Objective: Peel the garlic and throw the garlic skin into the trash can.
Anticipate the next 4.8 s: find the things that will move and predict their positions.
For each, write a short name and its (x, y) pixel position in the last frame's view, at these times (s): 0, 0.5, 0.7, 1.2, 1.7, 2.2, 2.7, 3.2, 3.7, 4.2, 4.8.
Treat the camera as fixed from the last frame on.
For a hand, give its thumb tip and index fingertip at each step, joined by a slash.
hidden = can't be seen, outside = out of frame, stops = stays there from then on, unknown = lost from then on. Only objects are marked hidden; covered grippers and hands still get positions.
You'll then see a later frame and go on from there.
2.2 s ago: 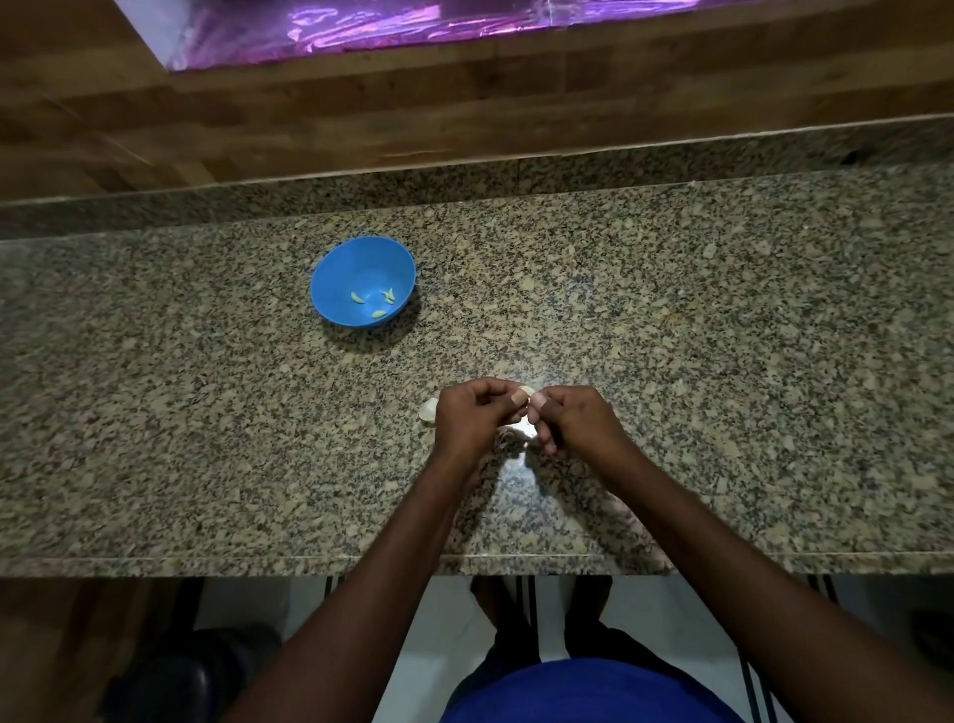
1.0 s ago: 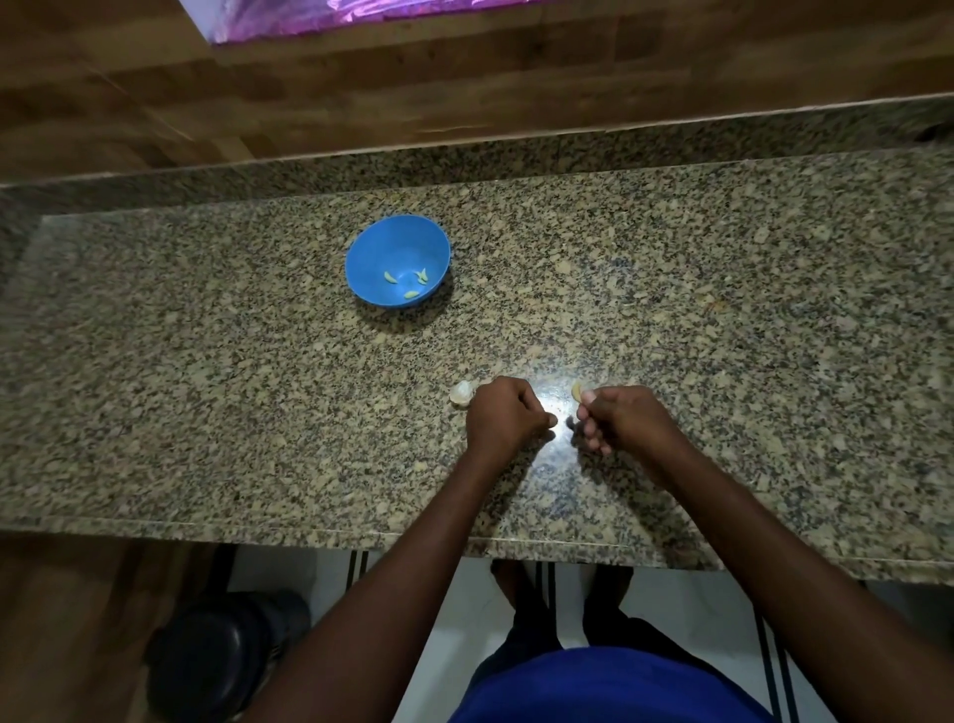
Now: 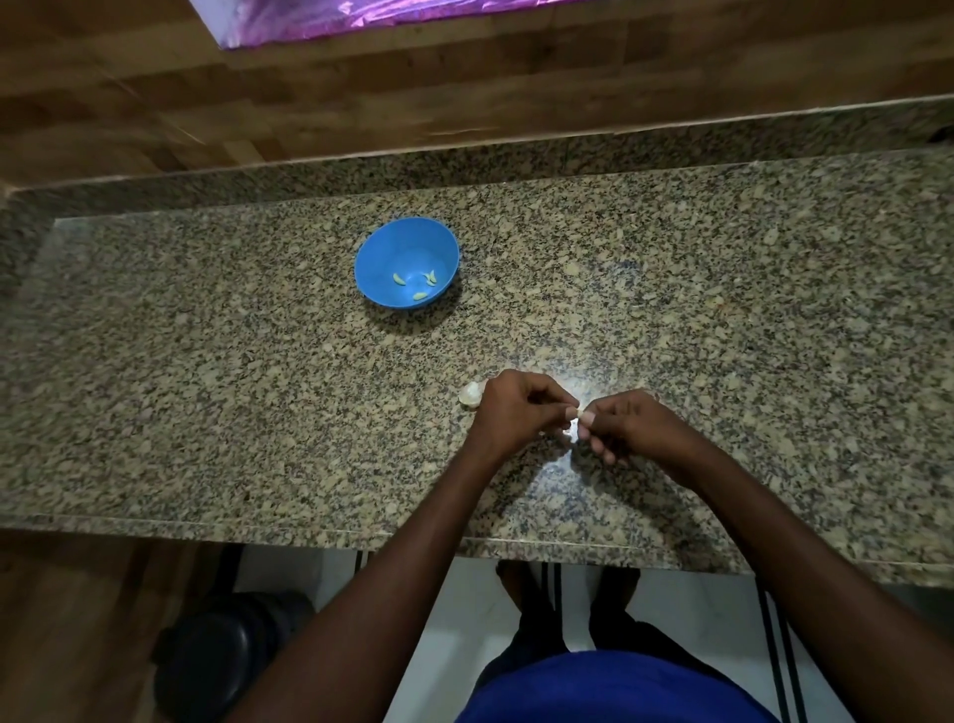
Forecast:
garlic clove: (580, 413) (577, 412) (576, 413) (579, 406) (567, 403) (566, 402) (571, 399) (576, 396) (572, 388) (569, 397) (569, 401)
left hand: (570, 412)/(569, 408) (566, 409)/(566, 407) (564, 413)/(568, 411) (567, 404)/(571, 399) (560, 405)/(562, 402) (556, 400)/(567, 391) (566, 400)/(568, 392) (563, 392)/(563, 390) (564, 391)/(565, 385) (560, 401)/(571, 392) (558, 400)/(564, 391)
right hand: (579, 412)/(580, 439) (588, 411)/(598, 436) (579, 420)/(595, 440) (585, 411)/(597, 419) (577, 404)/(578, 429) (575, 423)/(575, 419) (576, 398)/(579, 406) (581, 399)/(586, 407) (581, 398)/(584, 403) (592, 397)/(593, 417) (571, 412)/(571, 423)

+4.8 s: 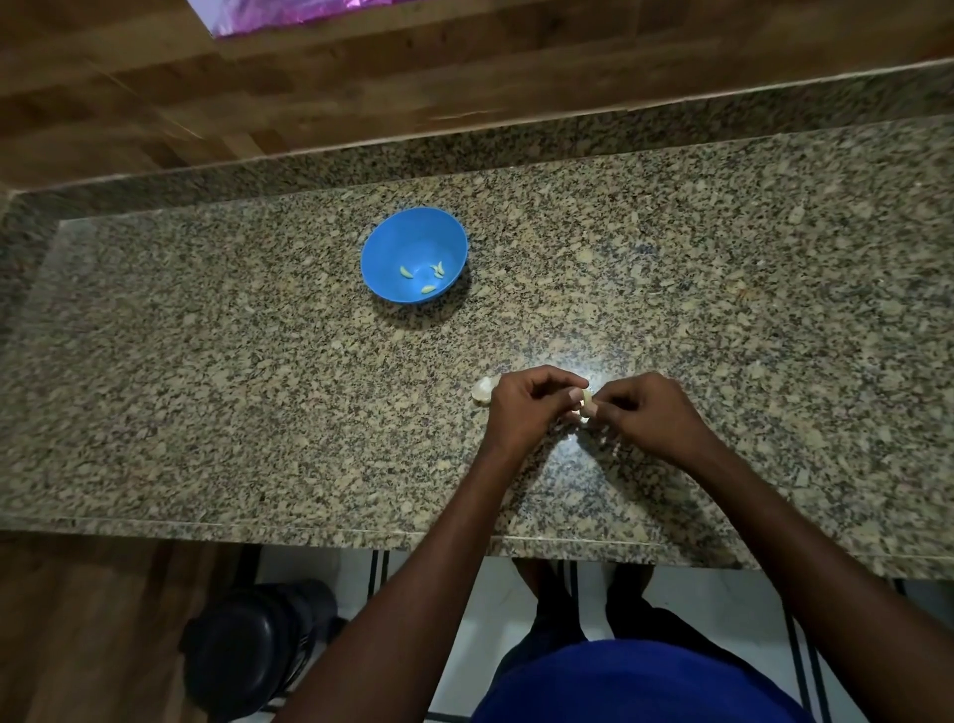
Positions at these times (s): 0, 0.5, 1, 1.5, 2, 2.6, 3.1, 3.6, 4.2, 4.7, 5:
garlic clove: (586, 397) (590, 387) (594, 389) (595, 387) (586, 388) (588, 386) (589, 384) (590, 390) (595, 389) (570, 379) (560, 349)
left hand: (575, 395)/(580, 387) (581, 384)/(579, 380) (583, 395)/(584, 396) (591, 392)/(594, 374) (575, 388)/(580, 385) (580, 387)/(583, 378) (585, 397)/(579, 376) (585, 396)/(581, 380) (586, 400)/(596, 382) (562, 381)/(566, 367) (561, 362)/(560, 344)
right hand: (588, 407)/(589, 419) (594, 385)/(592, 405) (605, 389)/(611, 398) (589, 391)/(603, 398) (606, 388)/(610, 398) (594, 391)/(596, 398) (597, 390)/(588, 399) (597, 385)/(593, 404) (604, 386)/(602, 399) (619, 390)/(617, 406) (618, 393)/(620, 401)

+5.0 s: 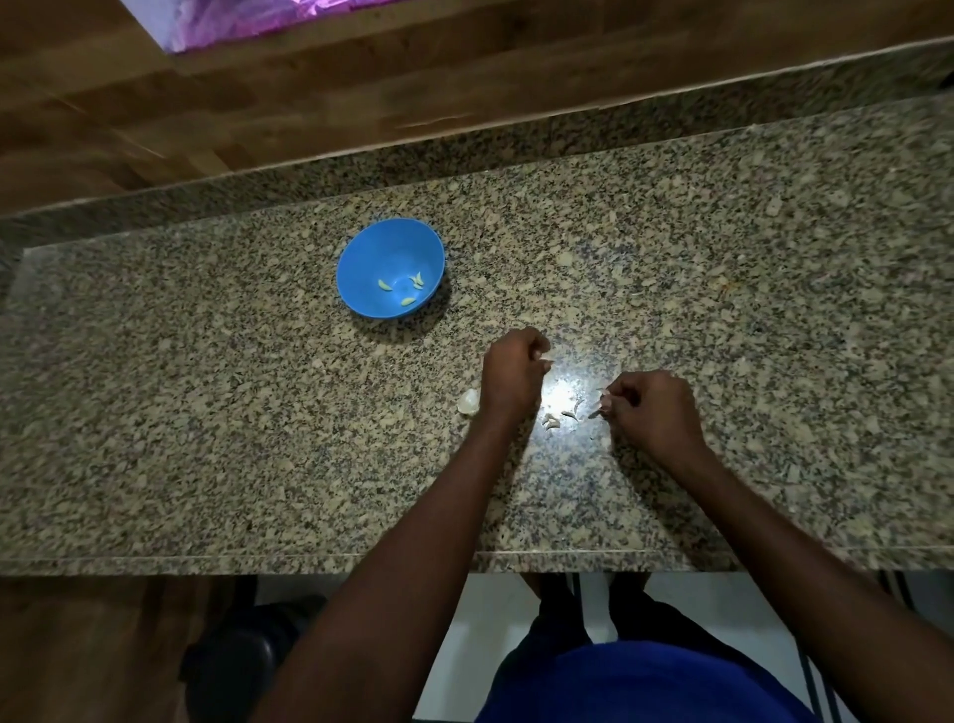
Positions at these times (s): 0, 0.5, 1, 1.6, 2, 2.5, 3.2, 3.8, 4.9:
papery garlic skins: (568, 416) (568, 416) (578, 408) (568, 426) (569, 430) (572, 431) (557, 462) (224, 675) outside
left hand: (547, 369)/(545, 351) (596, 429)/(567, 407) (561, 444)/(577, 439) (558, 424)/(564, 421) (555, 429)/(562, 414) (553, 430)/(571, 426) (551, 465)/(558, 464) (246, 663)/(234, 661) outside
right hand: (605, 399)/(608, 407) (613, 392)/(623, 410) (619, 400)/(614, 384) (636, 406)/(623, 400) (616, 435)/(606, 436) (612, 445)/(605, 446) (628, 475)/(607, 460) (287, 612)/(284, 629) outside

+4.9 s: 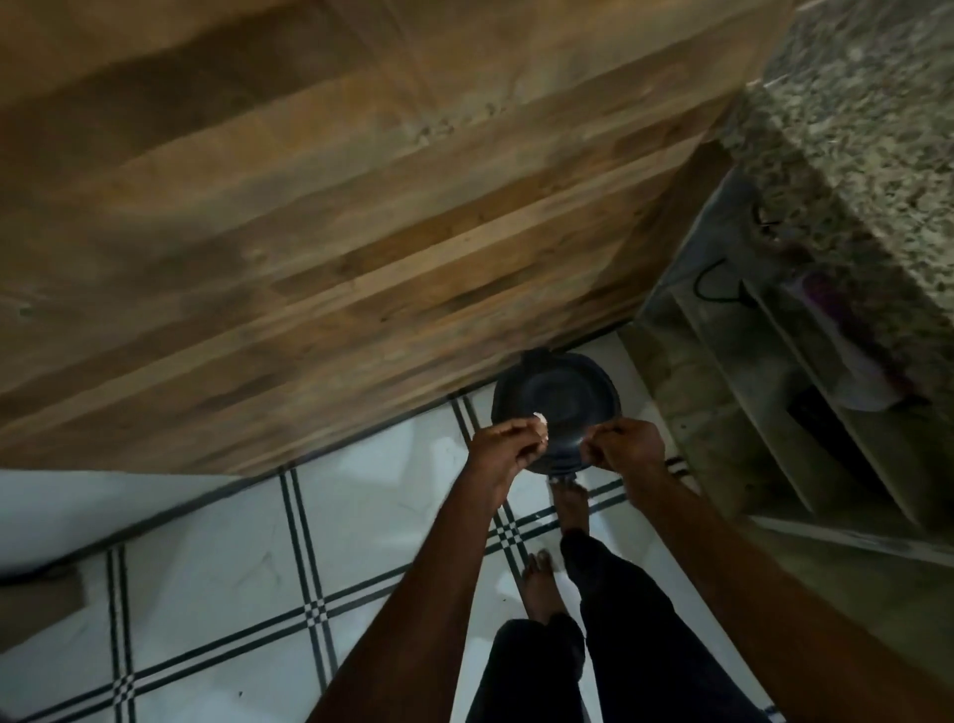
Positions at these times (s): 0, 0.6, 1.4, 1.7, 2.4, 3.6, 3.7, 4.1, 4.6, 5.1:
papery garlic skins: (540, 426) (552, 418) (603, 410) hidden hidden hidden hidden hidden hidden hidden
left hand: (543, 438)/(544, 428) (539, 425)/(542, 420) (597, 384)/(596, 389) (856, 430)/(862, 439) outside outside outside outside outside outside
right hand: (585, 437)/(584, 444) (567, 418)/(570, 422) (629, 399)/(619, 408) (920, 468)/(896, 463) outside outside outside outside outside outside

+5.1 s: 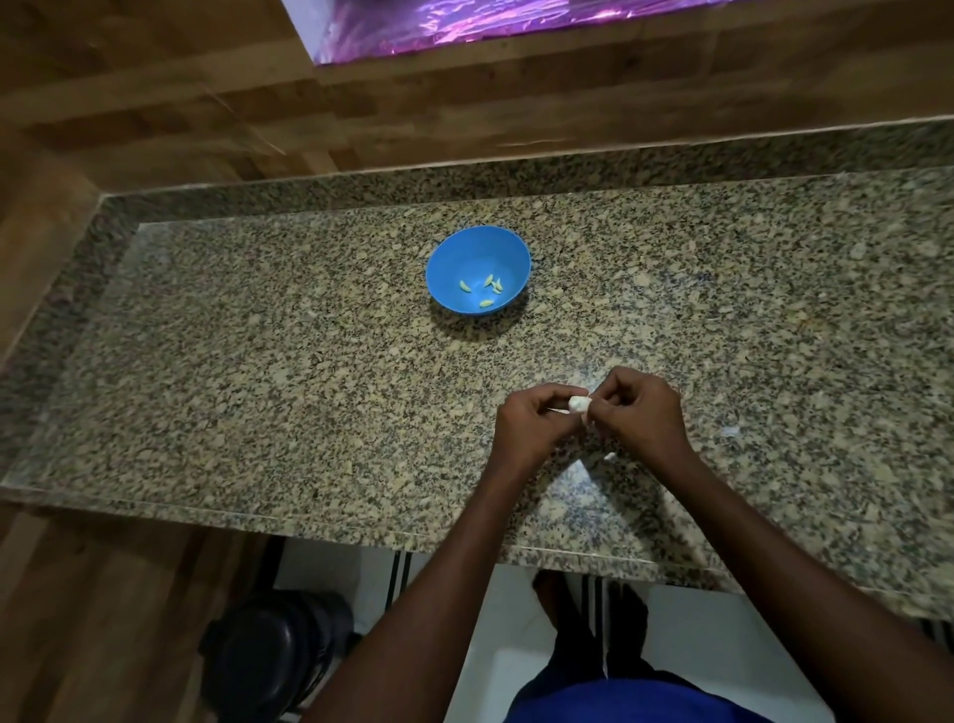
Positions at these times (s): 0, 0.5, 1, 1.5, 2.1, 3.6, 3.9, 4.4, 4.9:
white garlic bulb: (580, 404) (570, 404) (535, 399) (541, 400) (549, 402) stops
garlic clove: hidden (588, 404) (616, 414) (637, 421) hidden hidden (643, 441) stops
left hand: (589, 416)/(585, 399) (575, 416)/(576, 399) (535, 404)/(536, 379) (589, 429)/(595, 410) (593, 455)/(585, 416) (596, 460)/(585, 412) stops
right hand: (590, 409)/(596, 410) (600, 405)/(584, 411) (617, 424)/(616, 422) (633, 423)/(636, 419) (647, 439)/(645, 444) (625, 461)/(631, 463) (640, 441)/(644, 441) (651, 443)/(647, 446) (647, 430)/(648, 443)

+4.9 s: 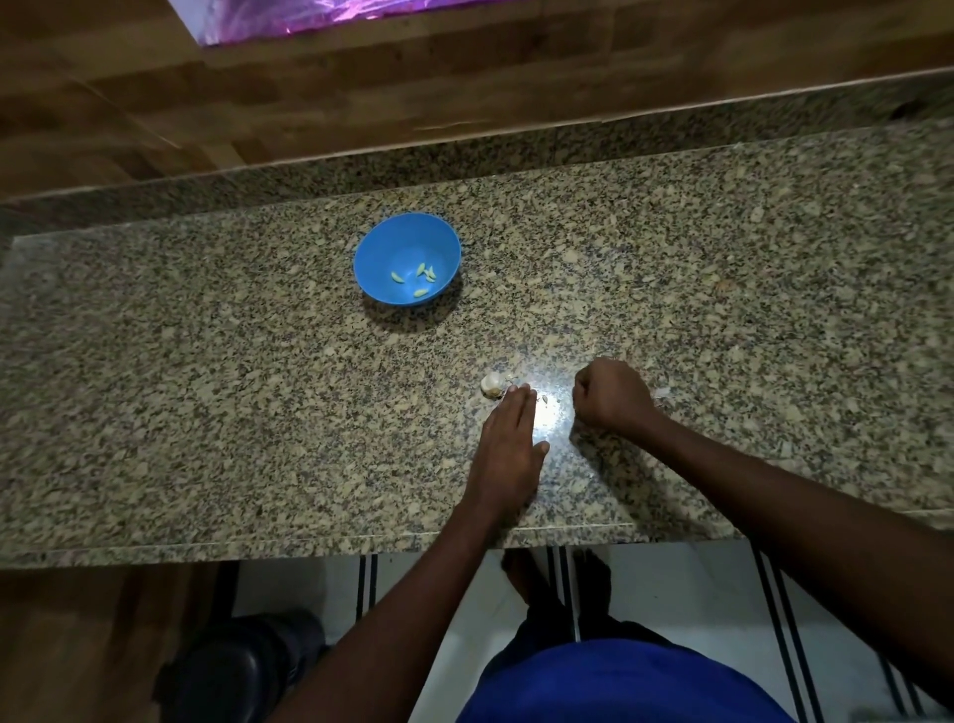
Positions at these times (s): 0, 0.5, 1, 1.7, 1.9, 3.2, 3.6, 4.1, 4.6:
garlic clove: (583, 409) (580, 408) (602, 397) (596, 398) (587, 404) (581, 386) (581, 388) (576, 386) (561, 385)
left hand: (545, 439)/(528, 389) (565, 410)/(573, 400) (593, 394)/(594, 394) (586, 393)/(586, 399) (570, 396)/(580, 405) (567, 385)/(572, 387) (568, 387)/(572, 388) (566, 383)/(569, 383) (560, 389)/(562, 389)
right hand: (588, 401)/(590, 413) (587, 410)/(585, 418) (598, 394)/(607, 418) (599, 399)/(611, 418) (593, 400)/(610, 422) (589, 384)/(593, 404) (596, 391)/(590, 410) (588, 396)/(582, 399) (586, 383)/(595, 395)

